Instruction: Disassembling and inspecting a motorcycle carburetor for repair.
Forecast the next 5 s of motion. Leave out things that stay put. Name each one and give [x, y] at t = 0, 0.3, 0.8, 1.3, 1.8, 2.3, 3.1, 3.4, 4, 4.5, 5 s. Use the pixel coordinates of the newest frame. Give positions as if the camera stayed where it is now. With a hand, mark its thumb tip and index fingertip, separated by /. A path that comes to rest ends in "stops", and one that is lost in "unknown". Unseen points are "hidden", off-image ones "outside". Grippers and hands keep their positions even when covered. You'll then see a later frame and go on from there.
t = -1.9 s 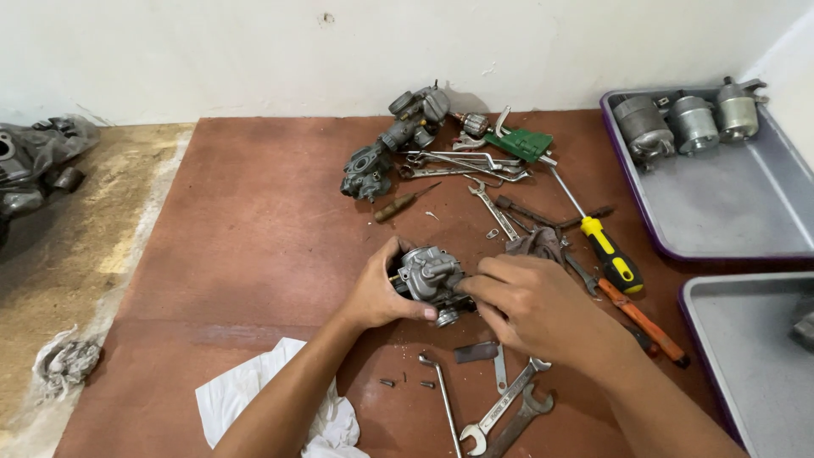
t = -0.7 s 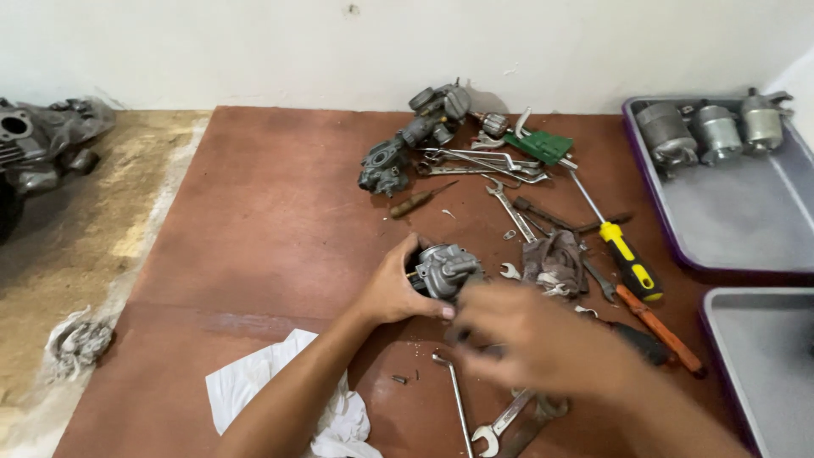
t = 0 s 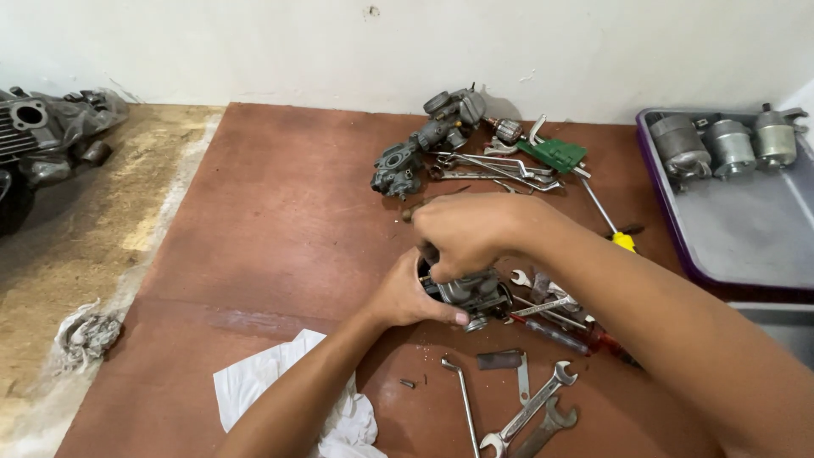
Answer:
silver carburetor: [468, 293] [468, 291] [468, 291] [469, 297] [475, 311] [476, 311] [467, 285] [470, 284] [460, 292] [460, 286] [460, 283]
small screw: [407, 383] [407, 383] [407, 383] [407, 383] [407, 383] [407, 383] hidden hidden [516, 250] hidden hidden
left hand: [462, 319]/[459, 251] [462, 319]/[455, 249] [462, 320]/[462, 257] [460, 319]/[462, 261] [459, 323]/[462, 262] [462, 325]/[464, 264] [464, 320]/[449, 266] [464, 319]/[455, 264] [448, 319]/[462, 263] [449, 311]/[463, 258] [450, 309]/[461, 255]
right hand: [440, 275]/[453, 257] [444, 272]/[454, 258] [447, 264]/[448, 256] [441, 272]/[448, 258] [446, 286]/[441, 269] [447, 285]/[440, 269] [418, 407]/[414, 393] [455, 406]/[443, 383] [527, 255]/[514, 246] [509, 264]/[501, 255] [507, 261]/[501, 255]

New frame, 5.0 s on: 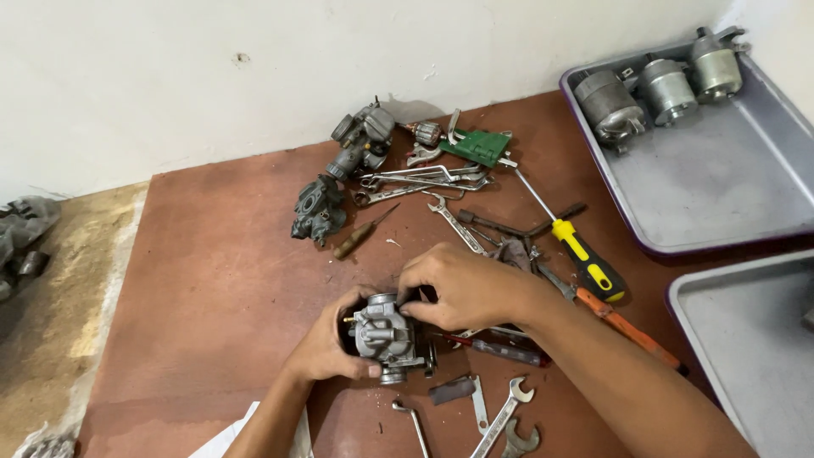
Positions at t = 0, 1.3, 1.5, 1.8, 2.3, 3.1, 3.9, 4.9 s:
large red and black screwdriver: [511, 333] [511, 333] [511, 333] [511, 333] [526, 366] [490, 329] [494, 310] [450, 253]
left hand: [374, 371]/[386, 302] [332, 320]/[386, 307] [336, 321]/[388, 308] [335, 323]/[387, 307] [334, 322]/[385, 307] [342, 327]/[384, 309] [384, 388]/[391, 308] [384, 377]/[389, 309]
right hand: [410, 314]/[408, 305] [449, 395]/[446, 392] [471, 390]/[459, 379] [494, 341]/[489, 325] [515, 358]/[539, 335] [519, 335]/[532, 337] [478, 262]/[457, 243] [473, 212]/[472, 204]

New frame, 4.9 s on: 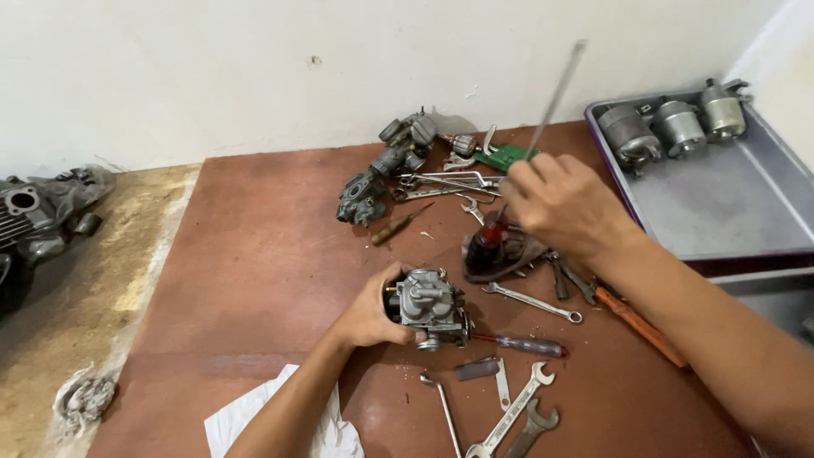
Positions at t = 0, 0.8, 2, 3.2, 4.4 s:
large red and black screwdriver: [499, 216] [486, 106] [487, 117] [469, 119] [464, 117]
right hand: [516, 190]/[515, 183] [473, 176]/[454, 163] [458, 200]/[439, 171] [444, 232]/[430, 221] [436, 244]/[439, 241]

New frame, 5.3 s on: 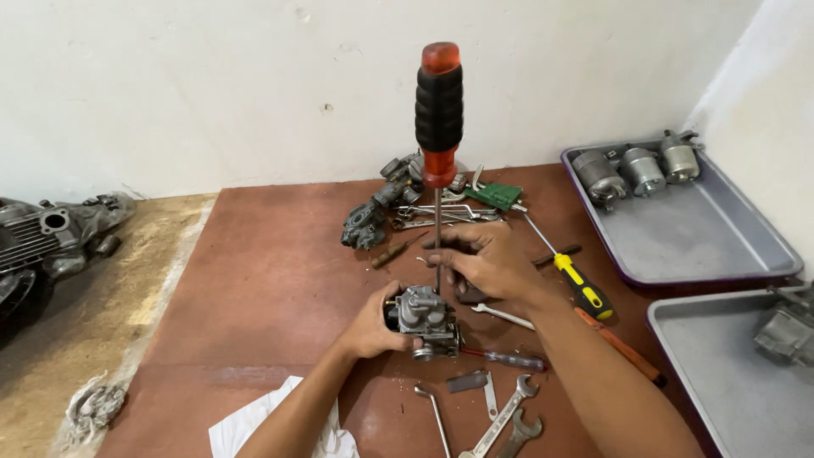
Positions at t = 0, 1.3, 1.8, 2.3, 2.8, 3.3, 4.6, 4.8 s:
large red and black screwdriver: [439, 150] [442, 171] [450, 182] [462, 184] [439, 194] [430, 184] [446, 169] [443, 172]
right hand: [434, 257]/[423, 245] [432, 262]/[431, 261] [436, 264]/[424, 249] [434, 259]/[425, 242] [436, 258]/[428, 243] [431, 251]/[430, 242] [410, 254]/[406, 255] [407, 256]/[403, 257]

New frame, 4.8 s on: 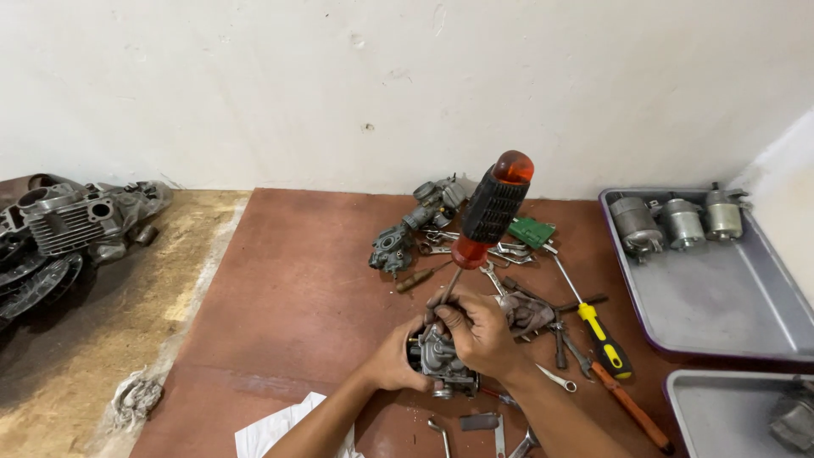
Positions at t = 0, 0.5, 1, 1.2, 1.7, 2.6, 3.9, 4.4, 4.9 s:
large red and black screwdriver: [482, 230] [441, 266] [444, 249] [452, 256] [456, 247] [432, 247] [431, 257] [529, 245] [507, 234]
right hand: [437, 310]/[433, 309] [426, 327]/[418, 308] [425, 325]/[425, 302] [427, 323]/[428, 308] [429, 321]/[420, 299] [420, 319]/[428, 308] [424, 319]/[421, 306] [459, 317]/[453, 311] [467, 326]/[464, 324]

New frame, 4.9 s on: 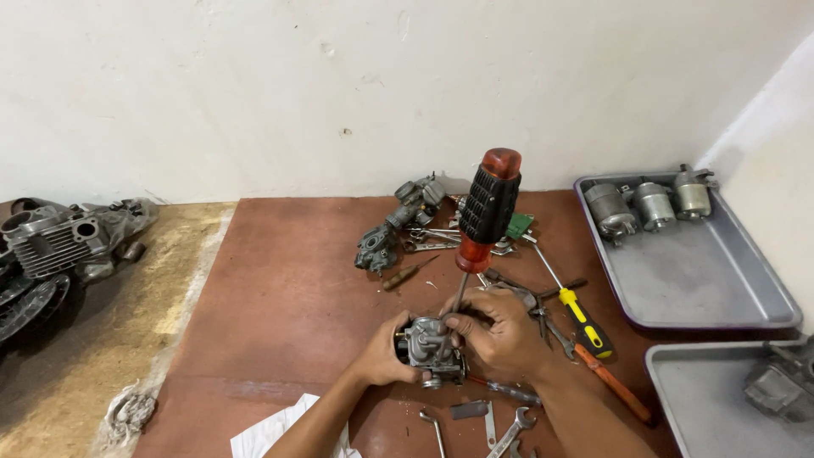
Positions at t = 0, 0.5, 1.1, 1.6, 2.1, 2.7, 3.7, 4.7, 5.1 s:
large red and black screwdriver: [481, 229] [462, 249] [469, 253] [465, 260] [485, 261] [470, 264] [438, 261] [437, 264] [450, 279]
right hand: [448, 320]/[445, 319] [444, 333]/[432, 322] [439, 336]/[422, 310] [435, 344]/[421, 313] [440, 339]/[429, 320] [437, 340]/[427, 323] [428, 341]/[427, 323] [439, 276]/[457, 185] [482, 259]/[447, 213]

